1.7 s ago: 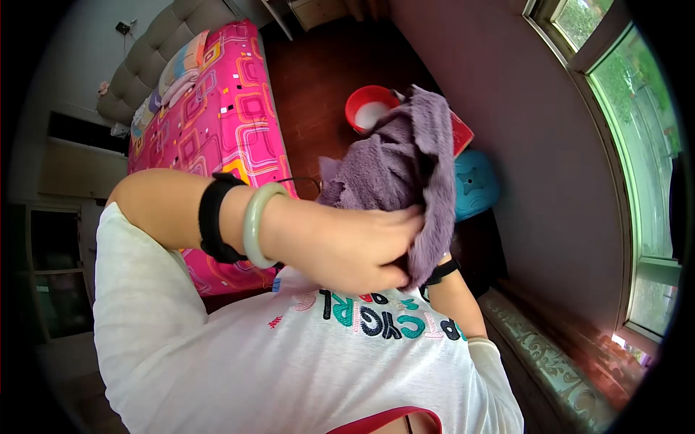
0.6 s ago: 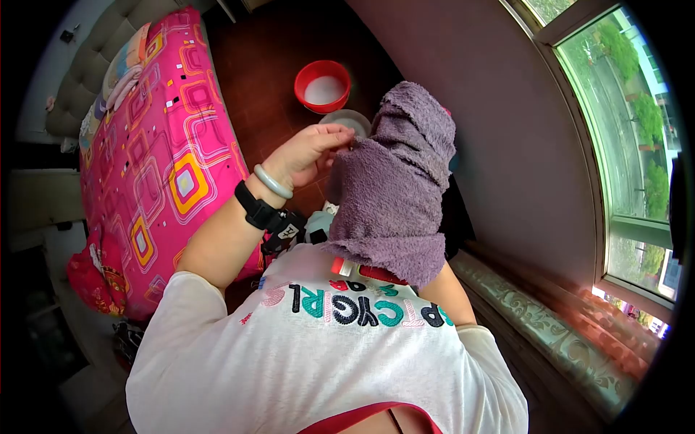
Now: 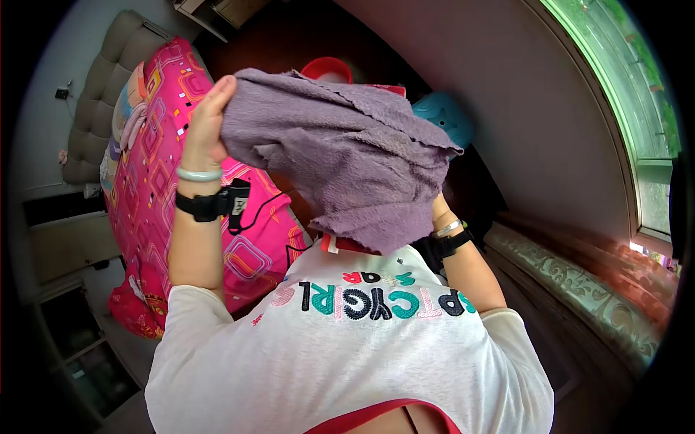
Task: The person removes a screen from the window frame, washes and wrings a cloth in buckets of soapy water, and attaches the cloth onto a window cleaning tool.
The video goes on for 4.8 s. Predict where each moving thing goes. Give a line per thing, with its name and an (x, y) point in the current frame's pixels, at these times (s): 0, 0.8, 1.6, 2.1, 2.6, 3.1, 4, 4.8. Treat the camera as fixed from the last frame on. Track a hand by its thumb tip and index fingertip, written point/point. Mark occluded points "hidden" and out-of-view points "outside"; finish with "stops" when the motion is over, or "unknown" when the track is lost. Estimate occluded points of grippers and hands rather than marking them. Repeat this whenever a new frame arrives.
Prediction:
purple cloth: (345, 152) (247, 96) (398, 134) (372, 136) (361, 157) (352, 143) (337, 134) (418, 154)
green and red window squeegee with long handle: (350, 244) (398, 92) (418, 171) (429, 162) (421, 159) (436, 130) (397, 163) (415, 162)
right hand: (404, 174)/(399, 164) (405, 166)/(399, 166) (408, 155)/(407, 162) (425, 144)/(420, 156) (417, 135)/(412, 147) (436, 104)/(434, 118) (387, 142)/(381, 151) (402, 146)/(389, 151)

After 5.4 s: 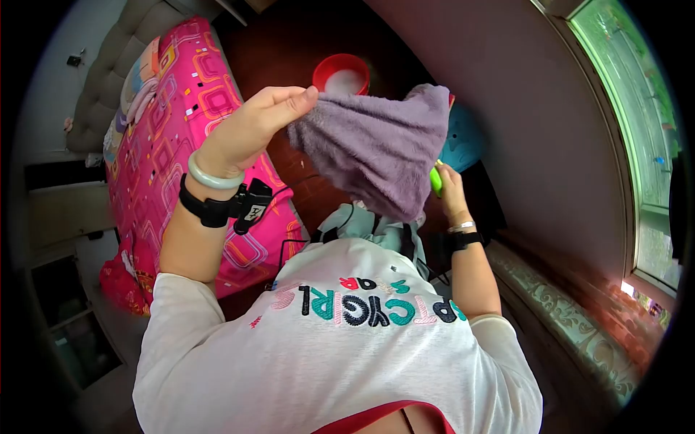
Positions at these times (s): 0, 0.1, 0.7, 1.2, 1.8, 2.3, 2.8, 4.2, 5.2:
purple cloth: (380, 143) (329, 130) (277, 86) (338, 82) (372, 80) (372, 72) (371, 45) (330, 35) (339, 96)
green and red window squeegee with long handle: (437, 180) (433, 171) (449, 143) (452, 124) (453, 130) (449, 130) (447, 118) (447, 118) hidden
left hand: (318, 95)/(334, 112) (279, 81)/(315, 91) (238, 62)/(268, 56) (301, 55)/(303, 69) (352, 47)/(343, 63) (355, 43)/(347, 58) (372, 22)/(378, 45) (321, 34)/(346, 31) (350, 86)/(349, 87)
right hand: (440, 164)/(429, 170) (440, 162)/(432, 170) (461, 144)/(459, 153) (456, 121)/(459, 128) (453, 122)/(458, 126) (449, 124)/(460, 127) (385, 59)/(387, 42) (348, 27)/(343, 23) (340, 107)/(340, 109)

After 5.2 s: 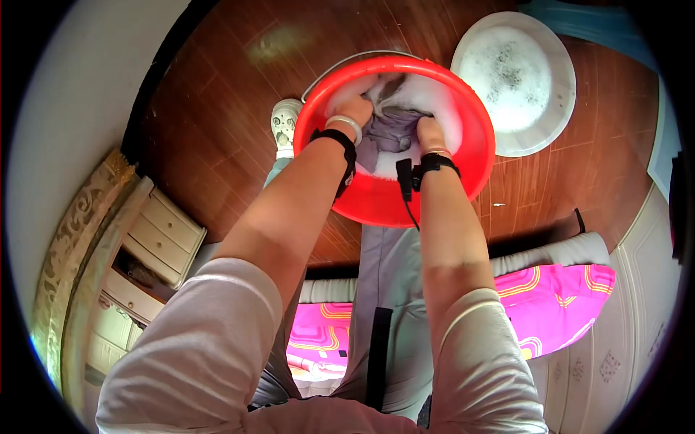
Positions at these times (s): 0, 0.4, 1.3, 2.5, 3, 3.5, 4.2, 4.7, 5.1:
purple cloth: (389, 126) (375, 131) (402, 137) (381, 125) (387, 165) (402, 172) (392, 122) (388, 152) (417, 125)
left hand: (372, 104)/(368, 101) (381, 98)/(384, 107) (392, 104)/(391, 108) (383, 97)/(385, 104) (395, 124)/(403, 134) (389, 132)/(407, 148) (373, 104)/(362, 92) (406, 117)/(411, 121) (394, 126)/(406, 138)
right hand: (412, 123)/(413, 121) (389, 111)/(394, 104) (434, 104)/(414, 114) (387, 120)/(393, 119) (402, 120)/(400, 133) (439, 130)/(419, 139) (396, 117)/(401, 112) (399, 121)/(402, 129) (390, 128)/(395, 141)

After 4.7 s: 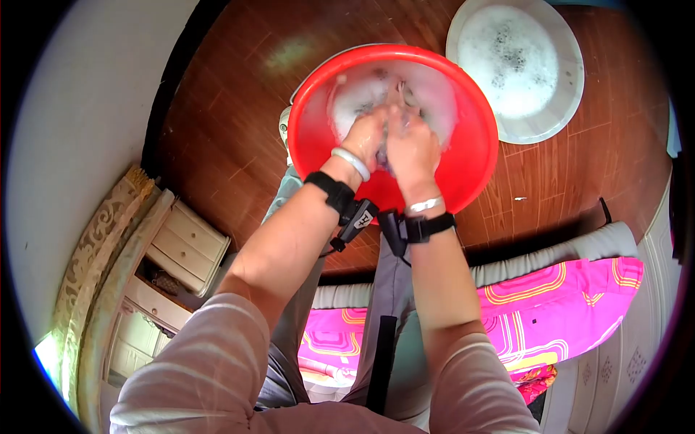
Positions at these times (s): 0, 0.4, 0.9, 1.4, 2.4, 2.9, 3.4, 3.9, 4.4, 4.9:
purple cloth: (384, 146) (412, 116) (397, 152) (403, 163) (399, 126) (395, 117) (397, 120) (385, 125) (394, 115) (396, 138)
left hand: (398, 108)/(407, 113) (389, 119)/(405, 131) (397, 130)/(406, 141) (342, 154)/(345, 124) (374, 108)/(364, 101) (388, 88)/(409, 100) (382, 111)/(403, 122) (380, 127)/(368, 104) (391, 93)/(406, 100) (385, 96)/(406, 111)
right hand: (390, 113)/(397, 122) (380, 121)/(390, 134) (408, 113)/(403, 128) (490, 151)/(447, 139) (400, 121)/(401, 116) (380, 127)/(388, 127) (387, 115)/(393, 125) (388, 123)/(395, 120) (386, 120)/(397, 127) (400, 105)/(408, 121)

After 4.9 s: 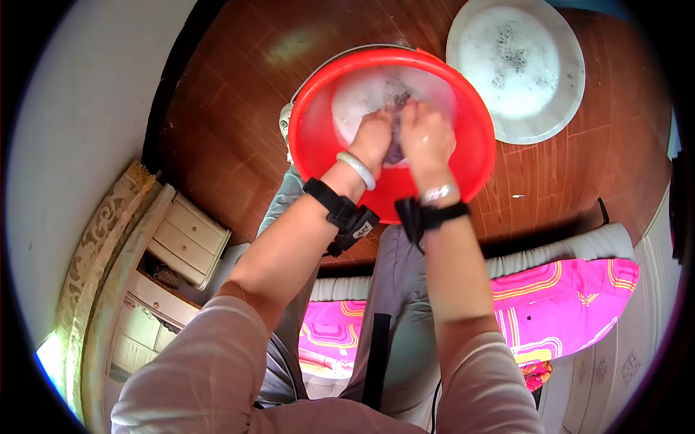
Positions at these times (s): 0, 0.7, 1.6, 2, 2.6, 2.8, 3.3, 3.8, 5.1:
purple cloth: (395, 139) (376, 125) (383, 166) (399, 157) (385, 196) (391, 217) (402, 202) (424, 212) (385, 117)
left hand: (385, 97)/(406, 112) (374, 97)/(382, 107) (393, 144)/(404, 152) (391, 154)/(401, 164) (369, 163)/(395, 177) (353, 190)/(389, 191) (330, 196)/(359, 154) (388, 216)/(391, 162) (386, 85)/(398, 94)
right hand: (400, 107)/(407, 122) (392, 117)/(398, 115) (399, 121)/(399, 139) (391, 149)/(397, 161) (411, 158)/(396, 171) (465, 177)/(434, 173) (475, 245)/(478, 178) (462, 264)/(439, 164) (381, 117)/(392, 109)

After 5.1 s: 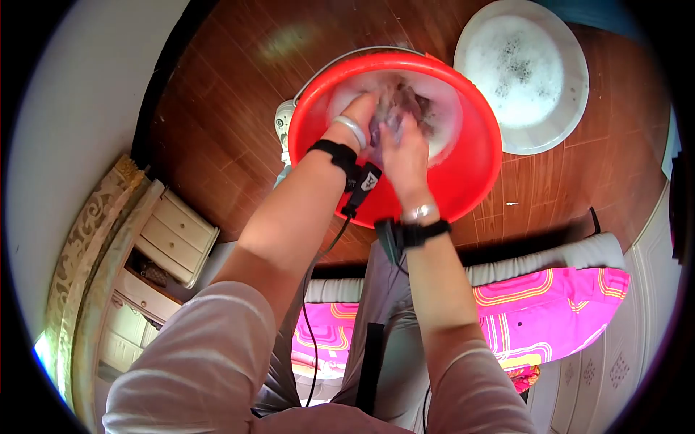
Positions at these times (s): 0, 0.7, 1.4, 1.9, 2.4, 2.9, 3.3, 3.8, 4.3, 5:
purple cloth: (389, 122) (399, 166) (389, 133) (407, 132) (397, 159) (390, 111) (397, 136) (392, 126) (386, 130) (382, 121)
left hand: (392, 89)/(403, 98) (401, 119)/(417, 130) (394, 101)/(397, 109) (382, 126)/(382, 120) (379, 189)/(402, 163) (355, 129)/(349, 115) (373, 114)/(376, 116) (387, 109)/(397, 107) (376, 103)/(391, 106) (369, 107)/(368, 102)
right hand: (387, 121)/(397, 114) (407, 107)/(409, 121) (369, 143)/(379, 141) (439, 107)/(413, 112) (422, 170)/(413, 144) (424, 111)/(427, 115) (408, 117)/(412, 106) (380, 130)/(386, 134) (376, 149)/(389, 130) (400, 123)/(403, 114)

